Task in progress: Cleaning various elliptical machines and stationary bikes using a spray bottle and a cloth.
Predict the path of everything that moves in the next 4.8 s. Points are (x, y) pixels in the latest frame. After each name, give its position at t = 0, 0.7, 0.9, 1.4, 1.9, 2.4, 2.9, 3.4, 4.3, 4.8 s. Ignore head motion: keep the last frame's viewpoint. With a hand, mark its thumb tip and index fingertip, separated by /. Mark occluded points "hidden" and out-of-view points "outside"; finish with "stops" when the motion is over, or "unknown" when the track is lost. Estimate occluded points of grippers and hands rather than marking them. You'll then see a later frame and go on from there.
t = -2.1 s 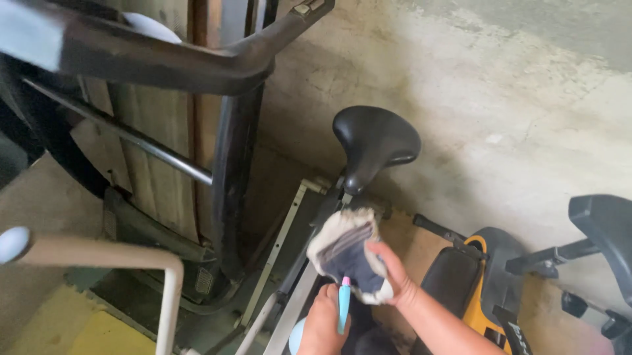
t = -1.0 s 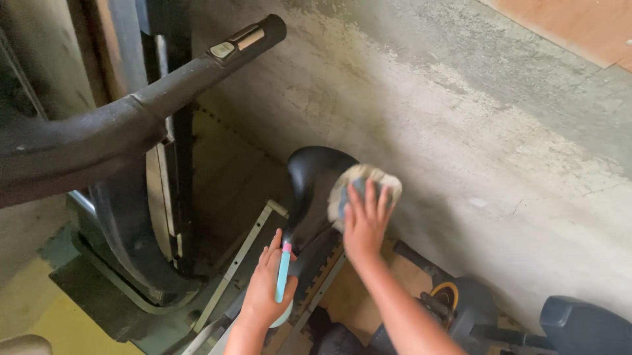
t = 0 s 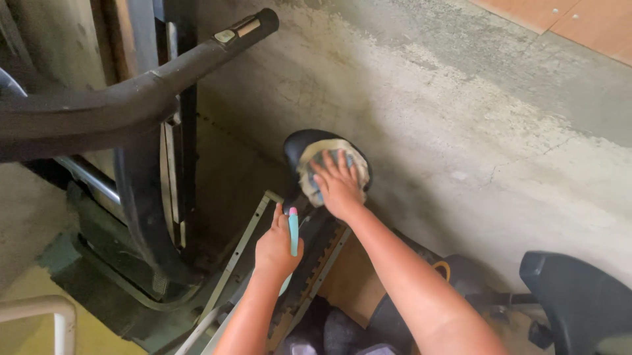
light blue spray bottle with pink nozzle: (293, 239) (304, 243) (319, 238) (345, 231) (358, 232) (359, 261) (342, 302) (339, 292) (333, 294) (332, 297)
round grey cloth with cream edge: (330, 170) (340, 164) (335, 151) (330, 153) (359, 157) (355, 221) (328, 262) (321, 242) (285, 284) (316, 257)
left hand: (297, 240)/(284, 220) (306, 247)/(294, 230) (319, 239)/(305, 225) (349, 229)/(336, 218) (364, 228)/(342, 214) (367, 260)/(353, 249) (348, 291)/(333, 282) (340, 292)/(328, 286) (335, 290)/(319, 283) (334, 291)/(318, 285)
right hand: (316, 177)/(312, 162) (330, 161)/(335, 141) (324, 143)/(322, 129) (317, 176)/(315, 173) (354, 181)/(339, 165) (372, 231)/(352, 230) (327, 243)/(325, 253) (325, 252)/(313, 243) (292, 285)/(274, 285) (333, 260)/(316, 264)

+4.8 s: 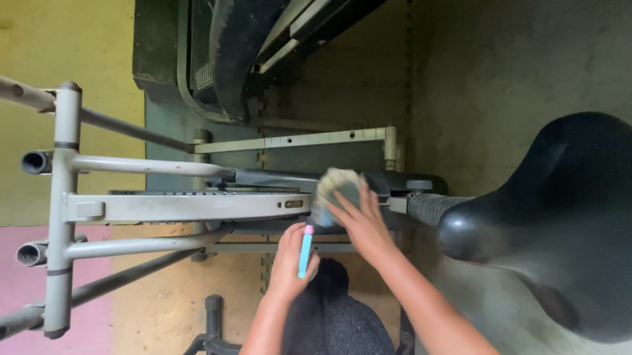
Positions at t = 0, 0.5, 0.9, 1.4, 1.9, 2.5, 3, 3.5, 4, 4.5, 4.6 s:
light blue spray bottle with pink nozzle: (305, 256) (266, 265) (261, 274) (318, 276) (339, 300) (395, 324) (388, 324) (381, 325) (396, 312) (391, 313) (396, 312)
round grey cloth with cream edge: (338, 198) (316, 217) (243, 224) (391, 236) (406, 282) (396, 265) hidden hidden hidden hidden hidden
left hand: (314, 255)/(308, 228) (274, 259)/(265, 241) (270, 269)/(261, 246) (334, 284)/(345, 261) (364, 308)/(366, 291) (399, 325)/(417, 302) (386, 334)/(397, 319) (388, 323)/(405, 304) (406, 311)/(409, 294) (401, 313)/(405, 299) (404, 309)/(414, 289)
right hand: (349, 223)/(330, 204) (332, 247)/(308, 236) (274, 244)/(251, 235) (407, 258)/(384, 233) (436, 280)/(412, 261) (412, 259)/(413, 250) (378, 260)/(382, 251) (374, 262)/(376, 252) (436, 276)/(432, 264) (407, 250)/(413, 243) (404, 251)/(411, 244)

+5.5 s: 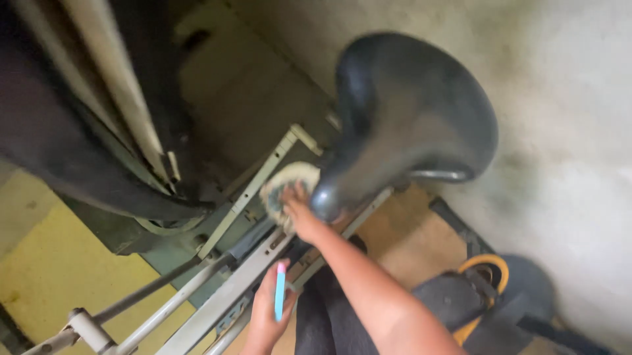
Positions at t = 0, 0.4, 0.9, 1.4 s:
light blue spray bottle with pink nozzle: (280, 296) (244, 320) outside (253, 315)
round grey cloth with cream edge: (289, 192) (251, 247) (183, 313) (261, 263)
left hand: (291, 292)/(284, 262) (252, 312)/(232, 292) outside/(202, 352) (264, 314)/(246, 291)
right hand: (288, 207)/(283, 193) (240, 257)/(237, 251) (211, 322)/(182, 344) (263, 255)/(255, 237)

